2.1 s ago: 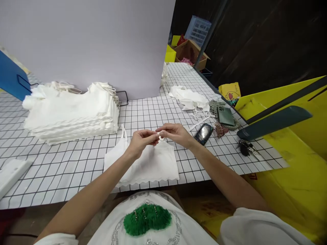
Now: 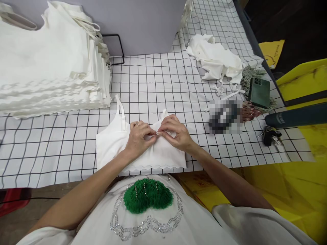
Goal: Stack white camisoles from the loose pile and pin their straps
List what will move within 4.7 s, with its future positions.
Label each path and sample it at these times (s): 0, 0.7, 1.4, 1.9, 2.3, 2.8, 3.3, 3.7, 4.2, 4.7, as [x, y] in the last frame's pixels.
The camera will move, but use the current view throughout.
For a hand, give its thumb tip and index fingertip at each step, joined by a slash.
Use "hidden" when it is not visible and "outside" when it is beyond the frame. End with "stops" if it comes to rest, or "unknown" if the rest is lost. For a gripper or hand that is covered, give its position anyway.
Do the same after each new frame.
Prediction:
white scalloped camisole: [143, 151] [144, 152] [144, 151] [146, 147] [145, 145] [144, 139] stops
white scalloped camisole: [214, 56] [214, 56] [214, 56] [214, 56] [214, 56] [214, 56] [232, 33] [214, 46] [199, 16] [147, 51]
left hand: [157, 134]/[155, 137] [156, 134]/[155, 138] [158, 134]/[156, 135] [156, 134]/[155, 133] [154, 135]/[155, 127] unknown
right hand: [160, 131]/[158, 134] [160, 132]/[159, 136] [163, 131]/[162, 138] [160, 87]/[170, 94] [169, 91]/[165, 91] [203, 100]/[198, 98] outside unknown

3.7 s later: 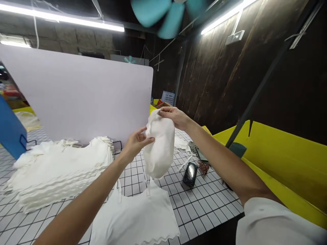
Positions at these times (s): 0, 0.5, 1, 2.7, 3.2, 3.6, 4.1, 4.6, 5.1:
white scalloped camisole: [160, 144] [151, 139] [137, 149] [178, 137] [161, 137] [164, 136] [163, 140] [137, 155] [146, 164]
left hand: [154, 138]/[150, 131] [128, 127]/[130, 129] [130, 121]/[128, 124] unknown
right hand: [159, 111]/[159, 114] [150, 117]/[151, 118] [156, 121]/[148, 137] [170, 112]/[167, 108] [163, 122]/[155, 112] [165, 128]/[157, 119] [167, 129]/[159, 120] [153, 188]/[147, 185] [148, 140]/[147, 140]

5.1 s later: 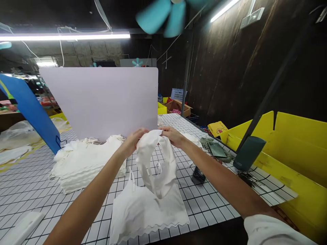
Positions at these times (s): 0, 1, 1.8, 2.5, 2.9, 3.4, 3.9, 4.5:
white scalloped camisole: [156, 158] [150, 147] [150, 144] [149, 152] [153, 146] [149, 158] [143, 156] [143, 165]
left hand: [147, 131]/[150, 133] [152, 135]/[145, 128] [141, 118]/[138, 123] [154, 130]/[152, 131] [138, 144]/[138, 146] [150, 143]/[149, 145] [139, 137]/[141, 139] [134, 152]/[136, 154]
right hand: [155, 135]/[154, 135] [155, 132]/[156, 137] [173, 128]/[175, 129] [152, 130]/[149, 128] [162, 119]/[164, 121] unknown

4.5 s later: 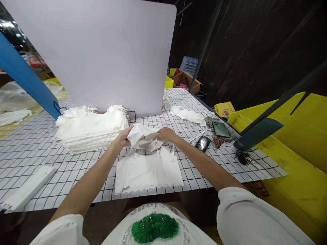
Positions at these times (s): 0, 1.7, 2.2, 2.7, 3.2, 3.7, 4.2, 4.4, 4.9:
white scalloped camisole: [144, 137] [141, 121] stops
left hand: [136, 124]/[138, 126] [125, 102]/[129, 102] [142, 132]/[141, 128] [136, 178]/[137, 171] [131, 181]/[132, 175] [131, 182]/[135, 172] [135, 163]/[132, 160] [136, 161]/[132, 163] [129, 174]/[133, 165]
right hand: [157, 137]/[157, 135] [185, 114]/[186, 112] [166, 153]/[167, 152] [176, 170]/[176, 171] [178, 175]/[179, 174] [171, 178]/[170, 168] [176, 163]/[174, 159] [173, 160]/[171, 155] [171, 175]/[168, 169]

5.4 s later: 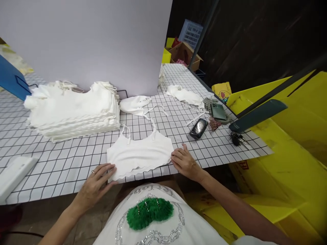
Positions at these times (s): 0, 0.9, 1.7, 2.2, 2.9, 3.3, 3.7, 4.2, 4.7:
white scalloped camisole: [141, 155] [142, 153] [143, 120] [147, 103] [148, 153] stops
white scalloped camisole: [135, 105] [135, 105] [135, 105] [135, 105] [135, 105] [135, 105] [133, 102] [138, 62] [137, 82]
left hand: [113, 179]/[119, 168] [109, 153]/[113, 151] [99, 86]/[100, 95] [114, 97]/[114, 101] [111, 164]/[120, 164] [135, 163]/[132, 147] [117, 160]/[113, 146] [113, 146]/[112, 136] [131, 62]/[135, 71]
right hand: [173, 159]/[170, 160] [168, 163]/[168, 160] [178, 114]/[177, 115] [180, 106]/[179, 106] [188, 157]/[176, 153] [170, 161]/[169, 143] [145, 108]/[145, 108] [135, 31]/[141, 41] outside

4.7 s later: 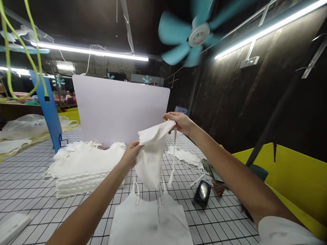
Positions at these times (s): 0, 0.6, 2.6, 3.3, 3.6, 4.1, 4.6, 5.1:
white scalloped camisole: [152, 151] [151, 146] [156, 143] [152, 205] [152, 212] [152, 212] [148, 208] [145, 217]
left hand: [150, 141]/[149, 142] [149, 123]/[146, 128] [134, 136]/[132, 125] [108, 232]/[117, 233] [110, 237]/[117, 240] outside/[139, 218] [127, 199]/[129, 196] [132, 199]/[136, 198]
right hand: [163, 114]/[164, 118] [165, 130]/[166, 132] [180, 141]/[179, 131] [189, 220]/[186, 226] [192, 233]/[187, 239] outside/[169, 216] [162, 196]/[158, 192] [132, 168]/[133, 168]

